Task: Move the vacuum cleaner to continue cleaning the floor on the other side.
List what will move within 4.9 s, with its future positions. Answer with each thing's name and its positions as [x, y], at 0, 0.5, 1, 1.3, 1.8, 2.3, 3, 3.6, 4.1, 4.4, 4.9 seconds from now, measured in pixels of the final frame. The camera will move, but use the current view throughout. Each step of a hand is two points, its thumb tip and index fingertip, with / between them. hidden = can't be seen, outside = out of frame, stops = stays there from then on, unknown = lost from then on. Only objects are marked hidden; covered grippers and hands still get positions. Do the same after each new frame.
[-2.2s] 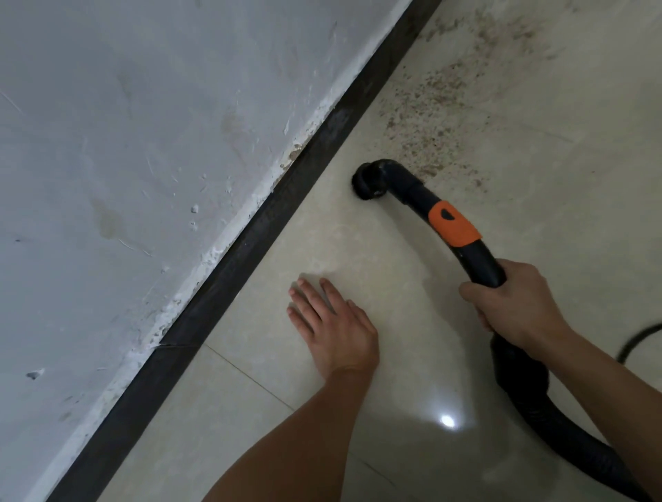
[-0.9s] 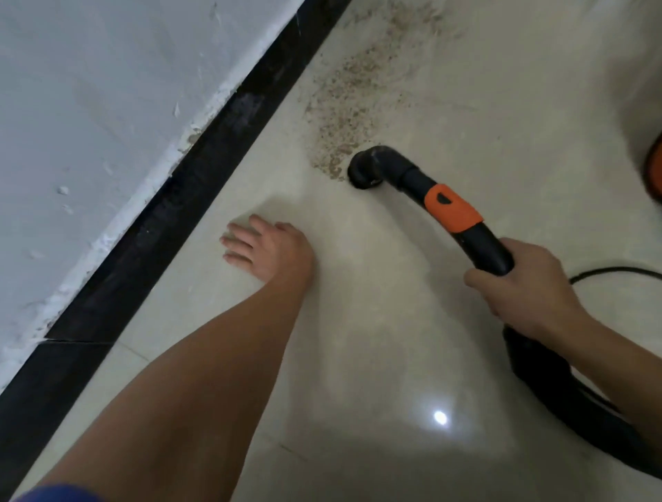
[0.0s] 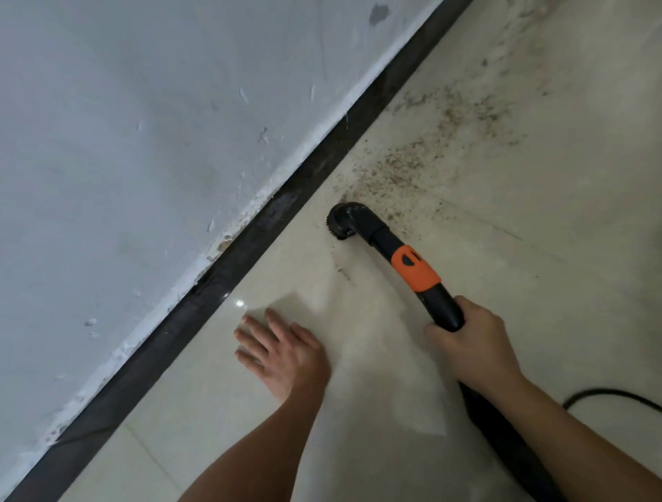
black vacuum hose wand with orange collar and brush nozzle: [416, 269] [401, 255] [443, 354] [383, 324] [531, 382] [610, 378] [585, 344] [489, 298] [463, 246] [426, 213] [408, 224]
left hand: [292, 325]/[263, 313] [291, 324]/[263, 312] [299, 341]/[275, 319] [300, 376]/[276, 346] [302, 379]/[276, 348] [305, 381]/[281, 348] [308, 380]/[283, 347] [310, 379]/[285, 346] [308, 378]/[285, 346] [307, 379]/[283, 346] [301, 377]/[279, 344]
right hand: [429, 329]/[441, 329] [417, 318]/[429, 318] [470, 431]/[484, 436] [409, 386]/[422, 379] [543, 446]/[574, 463] [594, 440]/[624, 464] [576, 410]/[599, 429] [497, 359]/[515, 365] [470, 301]/[484, 308] [433, 262]/[445, 267] [416, 278]/[426, 278]

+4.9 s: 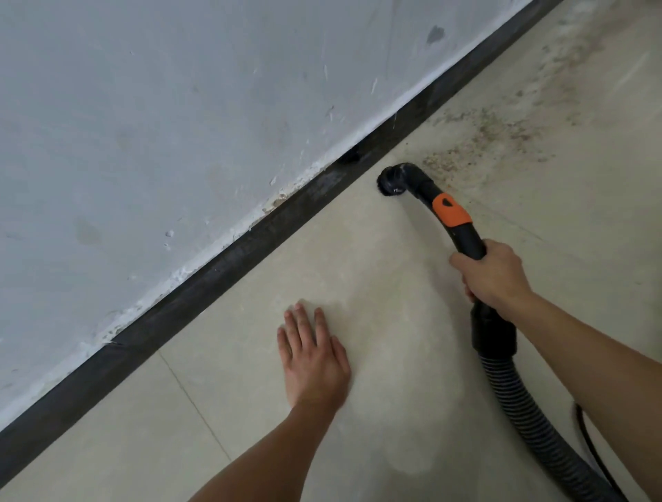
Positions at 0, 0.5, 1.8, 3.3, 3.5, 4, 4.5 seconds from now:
black vacuum hose wand with orange collar and brush nozzle: [451, 210] [614, 338] [480, 166] [516, 369] [505, 402] [638, 386] [587, 253]
left hand: [332, 336]/[313, 307] [347, 341]/[341, 303] [396, 293]/[379, 268] [308, 353]/[301, 330] [309, 352]/[302, 327] [407, 317]/[402, 292] [418, 233]/[404, 213]
right hand: [452, 260]/[461, 262] [599, 402]/[622, 422] [474, 207]/[481, 210] [539, 448]/[555, 451] [539, 481]/[561, 486] [624, 459]/[648, 477] [568, 299]/[584, 313]

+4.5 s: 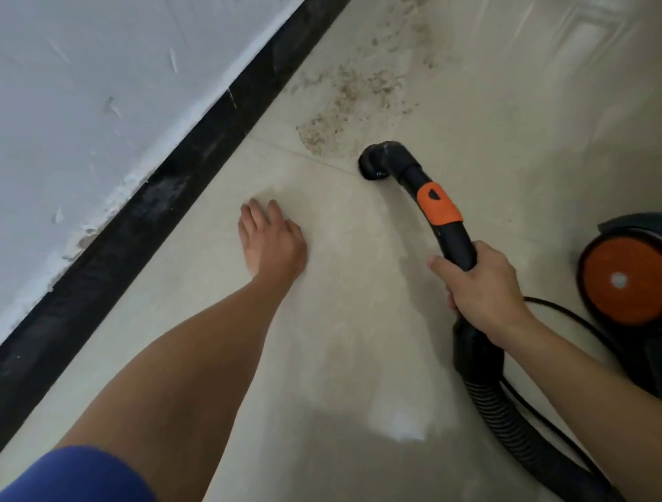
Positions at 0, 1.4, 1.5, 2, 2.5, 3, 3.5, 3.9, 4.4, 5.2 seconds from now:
black vacuum hose wand with orange collar and brush nozzle: [439, 204] [323, 133] [336, 139] [348, 81] [408, 177] [406, 141] [395, 135] [505, 145] [441, 131] [385, 73]
right hand: [432, 255]/[450, 265] [339, 180]/[350, 176] [351, 184]/[363, 181] [354, 127]/[362, 125] [417, 227]/[431, 226] [410, 192]/[421, 190] [399, 185]/[411, 186] [492, 199]/[502, 208] [441, 183]/[450, 184] [387, 120]/[396, 122]

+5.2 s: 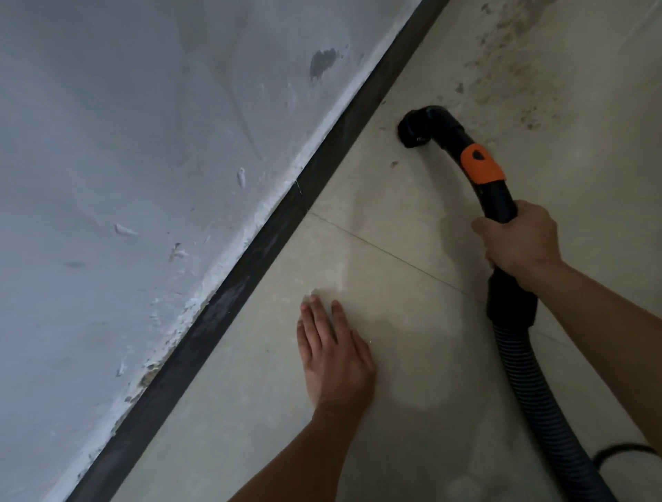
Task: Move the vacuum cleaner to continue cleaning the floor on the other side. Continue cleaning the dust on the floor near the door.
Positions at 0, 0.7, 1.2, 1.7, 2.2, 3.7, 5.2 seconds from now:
black vacuum hose wand with orange collar and brush nozzle: [482, 165] [482, 204] [427, 213] [588, 310] outside hidden hidden
left hand: [354, 333]/[330, 306] [349, 332]/[327, 306] [346, 329]/[322, 301] [344, 323]/[322, 294] [478, 442]/[508, 464] unknown
right hand: [476, 222]/[487, 225] [483, 266]/[494, 269] [434, 272]/[445, 269] [585, 385]/[603, 391] outside unknown

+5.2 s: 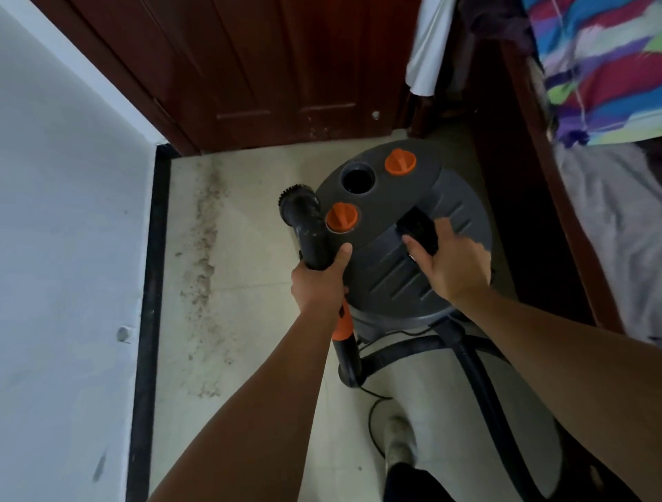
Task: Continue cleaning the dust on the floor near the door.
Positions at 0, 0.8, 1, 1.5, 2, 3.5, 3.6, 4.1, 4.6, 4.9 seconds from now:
black vacuum hose wand with orange collar and brush nozzle: [339, 319] outside outside [264, 452] [263, 422] [190, 425] [190, 434] [250, 407] [259, 398] [265, 409]
gray canister vacuum cleaner with orange wheels: [401, 236] [289, 376] stops
left hand: [346, 245]/[332, 262] [124, 455]/[127, 481] [129, 486]/[134, 501] [197, 477]/[193, 479] [193, 458]/[179, 449] [191, 457]/[180, 448] [192, 458]/[179, 449] [188, 463]/[177, 453] [193, 461]/[182, 450] [195, 446]/[188, 436]
right hand: [409, 238]/[438, 236] outside/[197, 488] outside [275, 484]/[278, 482] [274, 449]/[277, 449] [213, 439]/[213, 440] [213, 445]/[213, 446] [267, 428]/[268, 429] [270, 419]/[274, 416] [275, 430]/[280, 429]

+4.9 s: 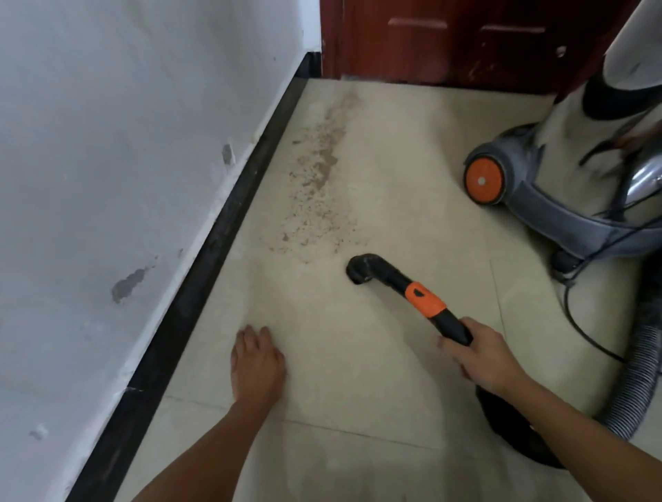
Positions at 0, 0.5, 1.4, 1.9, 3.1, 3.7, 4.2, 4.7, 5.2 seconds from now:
black vacuum hose wand with orange collar and brush nozzle: [425, 300] [407, 283] [363, 248] [328, 239] [427, 239] [350, 287] [407, 225] [379, 221] [353, 226]
left hand: [270, 352]/[260, 337] [286, 334]/[269, 316] [284, 334]/[266, 317] [284, 330]/[265, 313] [261, 313]/[244, 299] [259, 307]/[241, 293] [273, 279]/[261, 263] [281, 274]/[264, 261] [280, 269]/[263, 258]
right hand: [438, 343]/[450, 342] [413, 323]/[426, 327] [366, 283]/[377, 285] [335, 271]/[346, 271] [424, 273]/[437, 286] [367, 325]/[375, 323] [408, 260]/[419, 270] [381, 256]/[391, 261] [361, 255]/[372, 256]

